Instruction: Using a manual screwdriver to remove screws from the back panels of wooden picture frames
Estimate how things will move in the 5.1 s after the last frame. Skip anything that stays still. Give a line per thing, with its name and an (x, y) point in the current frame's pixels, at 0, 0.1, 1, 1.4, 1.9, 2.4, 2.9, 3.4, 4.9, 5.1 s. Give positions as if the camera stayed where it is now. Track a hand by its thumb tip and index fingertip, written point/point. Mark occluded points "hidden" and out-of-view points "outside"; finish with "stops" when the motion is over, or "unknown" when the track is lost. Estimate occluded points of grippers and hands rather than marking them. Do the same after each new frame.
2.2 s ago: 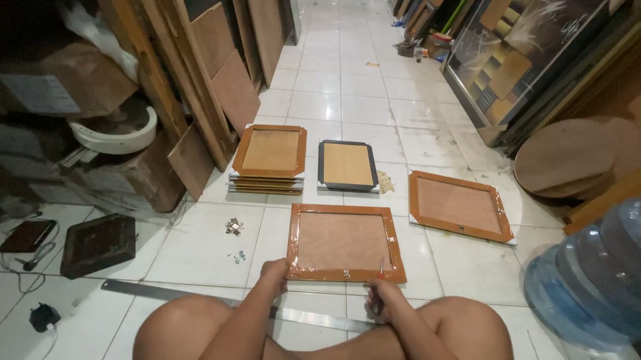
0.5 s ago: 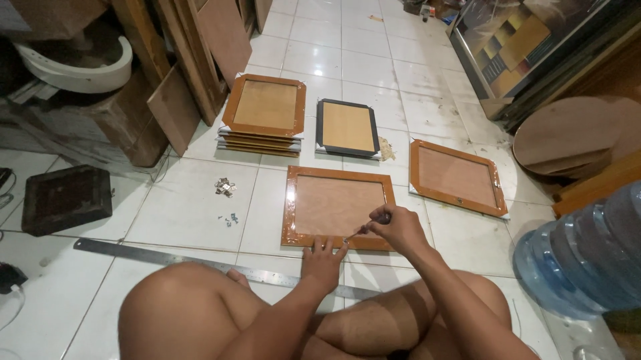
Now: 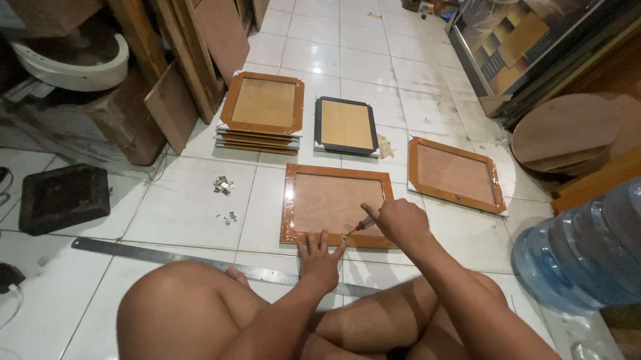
right hand: (364, 207)/(390, 223) (360, 207)/(384, 224) (348, 203)/(372, 176) (363, 219)/(364, 212) (358, 215)/(370, 196) (360, 222)/(362, 217) (351, 211)/(365, 184) (364, 224)/(357, 218) (365, 217)/(354, 225) (345, 214)/(364, 185)

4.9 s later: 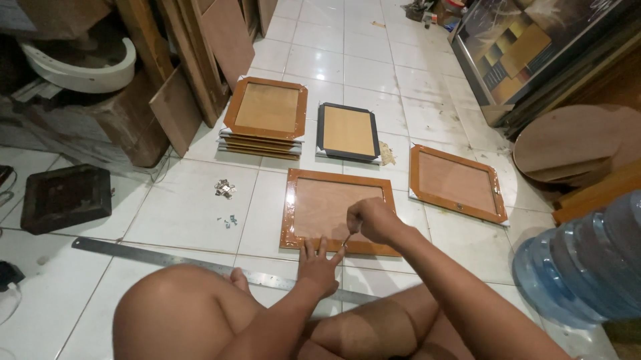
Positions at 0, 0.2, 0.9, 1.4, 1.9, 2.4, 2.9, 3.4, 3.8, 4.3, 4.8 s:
right hand: (365, 225)/(354, 233) (345, 221)/(365, 193) (359, 230)/(361, 219) (362, 223)/(354, 206) (362, 223)/(354, 228) (359, 232)/(365, 224) (345, 224)/(361, 192) (357, 228)/(354, 236) (353, 220)/(370, 220) (341, 234)/(342, 193) (360, 224)/(358, 221)

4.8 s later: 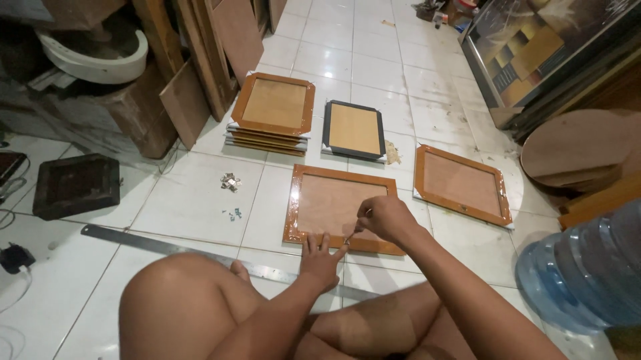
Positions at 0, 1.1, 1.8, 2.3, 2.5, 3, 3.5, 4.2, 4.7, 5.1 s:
red-collared screwdriver: (358, 228) (356, 232) (357, 228) (357, 227) (357, 228) (356, 229) (362, 228) (359, 230) (380, 227) (403, 221)
left hand: (335, 276)/(344, 247) (334, 277)/(345, 248) (333, 276)/(345, 250) (335, 277)/(345, 249) (335, 277)/(344, 248) (328, 272)/(346, 248) (328, 272)/(345, 247) (327, 271)/(344, 248) (328, 273)/(346, 247) (341, 242)/(341, 240)
right hand: (364, 223)/(362, 219) (350, 218)/(362, 192) (356, 234)/(354, 192) (362, 229)/(359, 219) (369, 229)/(360, 219) (360, 226)/(366, 223) (357, 216)/(378, 231) (358, 225)/(373, 222) (391, 231)/(389, 220) (423, 223)/(422, 217)

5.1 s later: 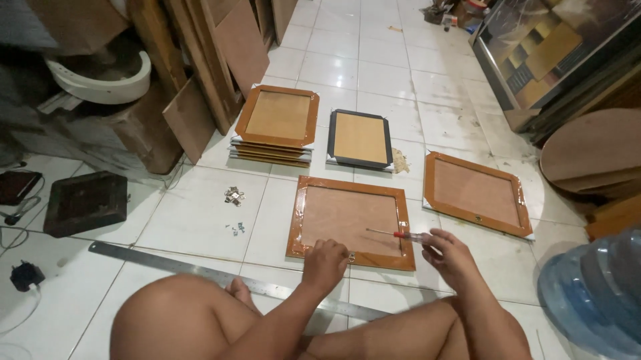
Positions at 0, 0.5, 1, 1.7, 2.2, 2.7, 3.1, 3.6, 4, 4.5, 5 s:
red-collared screwdriver: (409, 236) (414, 227) (411, 230) (413, 233) (410, 228) (407, 227) (427, 224) (437, 232) (435, 232) (427, 229) (419, 212)
small metal hanger: (352, 257) (352, 257) (352, 257) (352, 257) (352, 257) (352, 257) (352, 257) (352, 257) (350, 258) (291, 229) (229, 199)
tiny screw: (352, 254) (352, 250) (354, 246) (243, 186) (237, 210) hidden hidden hidden hidden hidden hidden
left hand: (344, 260)/(344, 257) (352, 253)/(353, 250) (355, 246)/(354, 244) (243, 187)/(244, 188) (234, 209)/(236, 213) (235, 222)/(239, 226) (251, 209)/(252, 209) (349, 256)/(350, 256) (349, 265)/(354, 254) (344, 249)/(344, 251) (226, 191)/(230, 193)
right hand: (430, 238)/(430, 232) (432, 231)/(430, 235) (430, 234)/(429, 239) (432, 236)/(428, 239) (430, 231)/(425, 235) (427, 230)/(422, 235) (449, 232)/(438, 236) (459, 241)/(444, 247) (454, 242)/(438, 246) (443, 235)/(431, 238) (437, 221)/(424, 224)

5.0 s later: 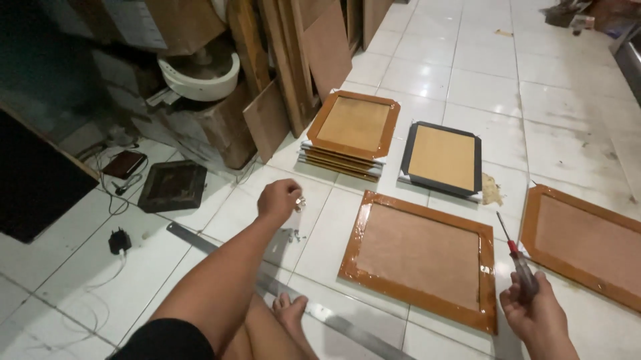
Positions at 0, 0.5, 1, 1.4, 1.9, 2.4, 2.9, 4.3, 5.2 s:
red-collared screwdriver: (519, 260) (515, 259) (512, 257) (539, 275) (525, 300) (515, 274) (506, 292) (443, 306) (426, 314)
orange-brown wooden picture frame: (422, 257) (422, 257) (422, 257) (422, 257) (424, 257) (404, 263) (409, 266) (397, 272) (397, 272)
left hand: (296, 194)/(300, 196) (288, 191)/(291, 193) (294, 189)/(296, 191) (350, 240)/(342, 237) (362, 274)/(346, 255) (370, 292)/(362, 292) (363, 268)/(355, 262) (384, 331)/(393, 302) (376, 344)/(394, 313)
right hand: (545, 277)/(524, 276) (539, 273)/(513, 275) (533, 272)/(508, 268) (553, 285)/(525, 278) (506, 300)/(502, 315) (498, 279)/(499, 289) (495, 300)/(490, 319) (459, 315)/(476, 315) (432, 310)/(445, 307)

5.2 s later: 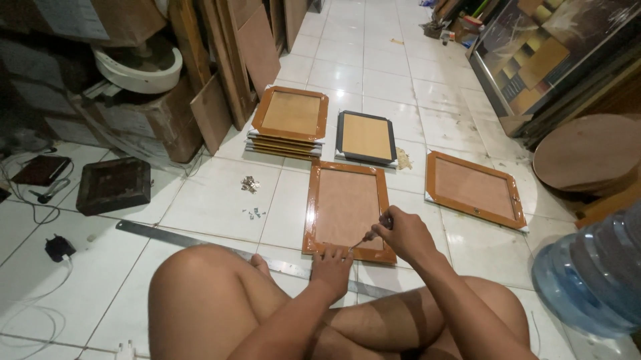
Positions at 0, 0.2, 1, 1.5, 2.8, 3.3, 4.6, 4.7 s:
red-collared screwdriver: (373, 233) (372, 234) (362, 236) (361, 238) stops
left hand: (339, 276)/(348, 252) (339, 277)/(349, 252) (347, 287)/(349, 255) (349, 294)/(351, 255) (343, 293)/(350, 256) stops
right hand: (376, 228)/(384, 226) (376, 228)/(385, 228) (360, 233)/(366, 221) (358, 233)/(381, 236) (364, 235)/(364, 209) (362, 237)/(368, 229) (359, 244)/(353, 187) (348, 230)/(359, 183)

